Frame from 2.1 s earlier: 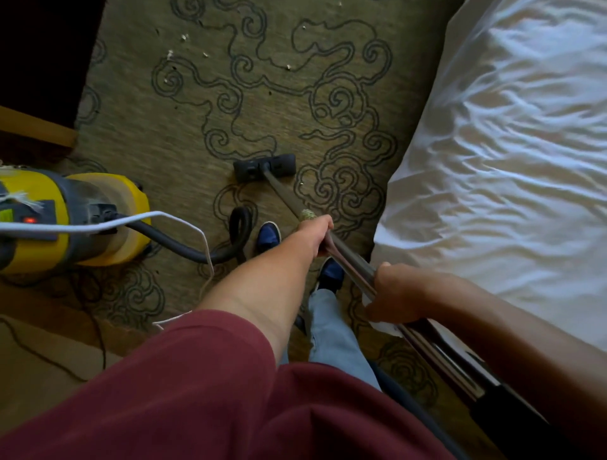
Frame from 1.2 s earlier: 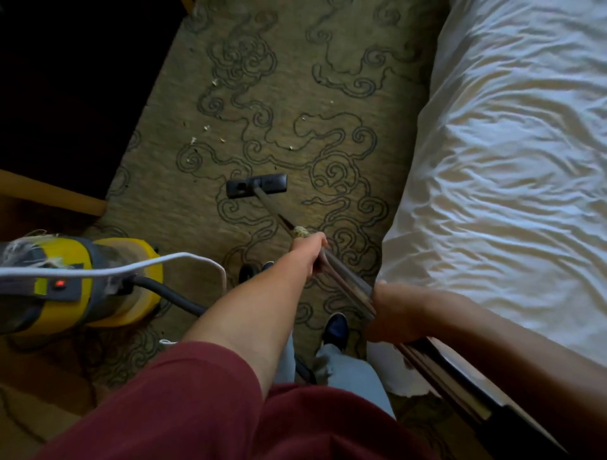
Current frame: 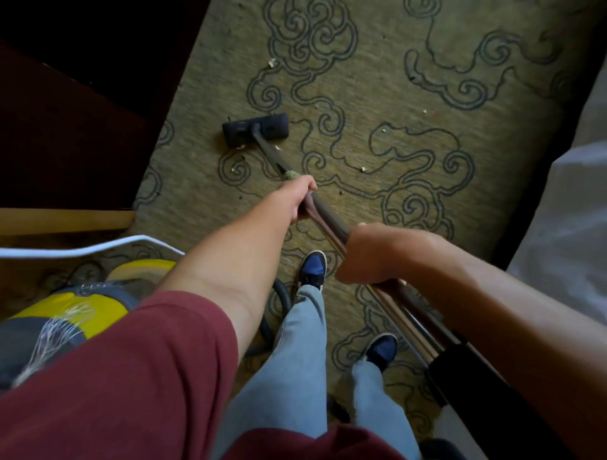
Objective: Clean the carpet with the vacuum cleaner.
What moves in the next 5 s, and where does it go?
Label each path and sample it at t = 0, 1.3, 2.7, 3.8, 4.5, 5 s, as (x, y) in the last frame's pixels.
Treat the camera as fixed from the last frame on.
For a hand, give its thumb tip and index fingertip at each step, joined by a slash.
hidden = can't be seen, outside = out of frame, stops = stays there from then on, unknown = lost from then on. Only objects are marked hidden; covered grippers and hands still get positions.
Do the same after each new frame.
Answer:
metal vacuum wand with black floor nozzle and hose: (322, 214) (344, 259) (444, 294) (336, 56) (418, 177) (506, 284)
left hand: (318, 190)/(317, 192) (324, 224)/(319, 226) (417, 265)/(413, 269) (328, 56)/(326, 65) (402, 160)/(397, 166) (484, 245)/(468, 242)
right hand: (342, 269)/(356, 264) (387, 328)/(397, 308) (526, 371)/(514, 342) (360, 61)/(374, 63) (470, 225)/(471, 213) (591, 399)/(576, 354)

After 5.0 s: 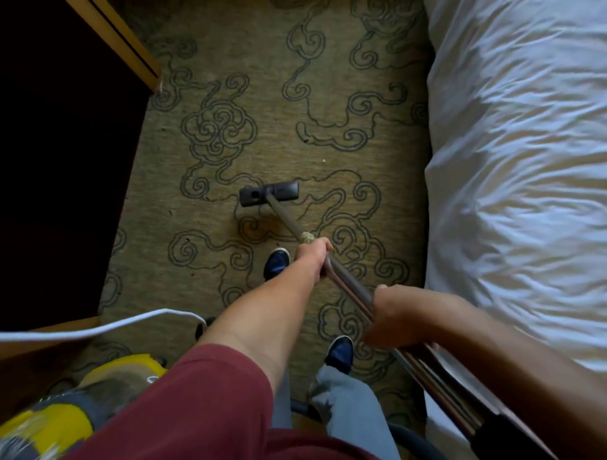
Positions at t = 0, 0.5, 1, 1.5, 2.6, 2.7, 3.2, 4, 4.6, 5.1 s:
metal vacuum wand with black floor nozzle and hose: (338, 273) (346, 188) (335, 214) (342, 322) (390, 243) (394, 251) (391, 326) outside outside outside
left hand: (334, 250)/(330, 251) (349, 177)/(343, 180) (338, 203)/(334, 202) (338, 293)/(335, 294) (396, 227)/(386, 226) (400, 236)/(391, 237) (397, 301)/(393, 299) outside outside outside
right hand: (368, 337)/(375, 308) (346, 221)/(364, 216) (336, 251)/(352, 246) (355, 400)/(367, 383) (386, 294)/(408, 293) (388, 294)/(411, 296) (383, 388)/(395, 380) outside outside outside

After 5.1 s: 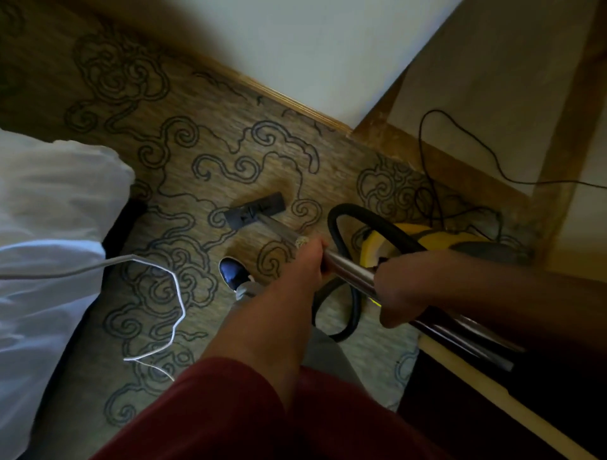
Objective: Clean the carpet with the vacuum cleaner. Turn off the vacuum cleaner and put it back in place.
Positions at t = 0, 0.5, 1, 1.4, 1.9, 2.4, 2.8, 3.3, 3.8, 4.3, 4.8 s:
metal vacuum wand with black floor nozzle and hose: (340, 266) (387, 278) (333, 266) (309, 277) (325, 281) (328, 282) (327, 287) (331, 284) (332, 289) (326, 296) (328, 295)
left hand: (330, 245)/(330, 251) (367, 247)/(365, 252) (338, 236)/(337, 237) (318, 239)/(315, 239) (329, 246)/(324, 244) (331, 250)/(328, 249) (330, 253)/(326, 251) (334, 251)/(331, 249) (332, 254)/(330, 252) (328, 261)/(325, 258) (329, 262)/(326, 258)
right hand: (384, 316)/(394, 300) (435, 351)/(439, 330) (378, 280)/(397, 292) (446, 294)/(453, 300) (430, 287)/(433, 303) (425, 291)/(408, 301) (428, 280)/(402, 294) (432, 283)/(430, 305) (435, 293)/(450, 284) (430, 281)/(460, 274) (431, 280)/(462, 276)

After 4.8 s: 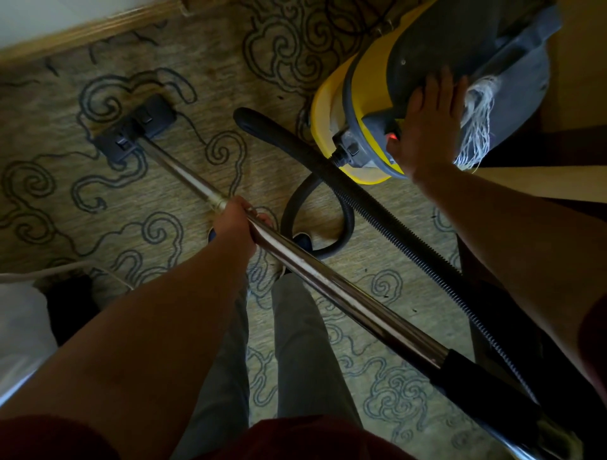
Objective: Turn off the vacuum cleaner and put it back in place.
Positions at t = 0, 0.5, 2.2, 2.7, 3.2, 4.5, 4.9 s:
metal vacuum wand with black floor nozzle and hose: (281, 248) (279, 252) hidden hidden outside outside outside
yellow and grey vacuum cleaner canister: (432, 81) (432, 81) (432, 81) (432, 81) (432, 81) (459, 75) (451, 71)

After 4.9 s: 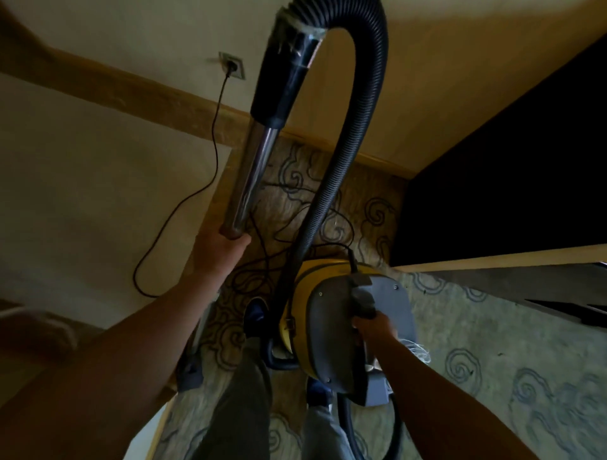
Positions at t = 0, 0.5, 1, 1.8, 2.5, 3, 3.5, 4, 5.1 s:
metal vacuum wand with black floor nozzle and hose: (239, 211) (236, 189) (236, 113) (281, 36) (284, 34) (294, 51) (308, 83) outside hidden
yellow and grey vacuum cleaner canister: (347, 327) (342, 322) (342, 253) (365, 169) (355, 164) stops
left hand: (247, 236)/(241, 243) (245, 212)/(240, 217) (246, 137)/(241, 147) (295, 57)/(288, 73) (303, 57)/(297, 77) (314, 74)/(304, 90) (327, 117)/(318, 136) (601, 161)/(543, 194) outside
right hand: (352, 320)/(357, 321) (351, 329)/(354, 333) (344, 224)/(349, 235) (363, 129)/(366, 138) (374, 116)/(369, 128) (395, 109)/(395, 121) (366, 107)/(358, 122) unknown

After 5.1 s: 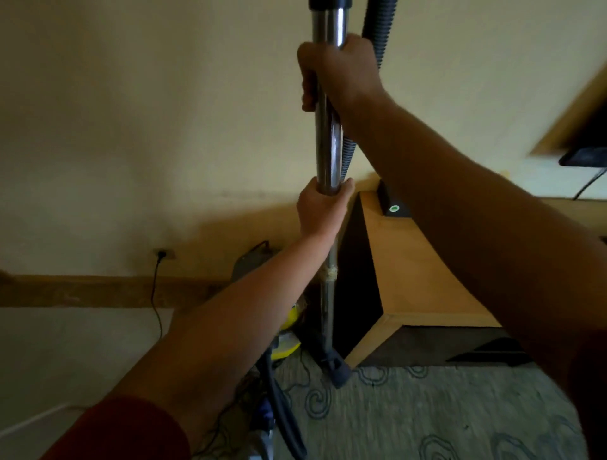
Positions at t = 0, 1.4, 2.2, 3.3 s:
metal vacuum wand with black floor nozzle and hose: (329, 180) (360, 196) (372, 199) (366, 209)
left hand: (348, 182)/(339, 190) (354, 212)/(351, 213) (374, 213)/(357, 212) (368, 217)/(351, 218)
right hand: (304, 69)/(310, 67) (355, 179)/(373, 178) (364, 184)/(385, 175) (365, 189)/(368, 194)

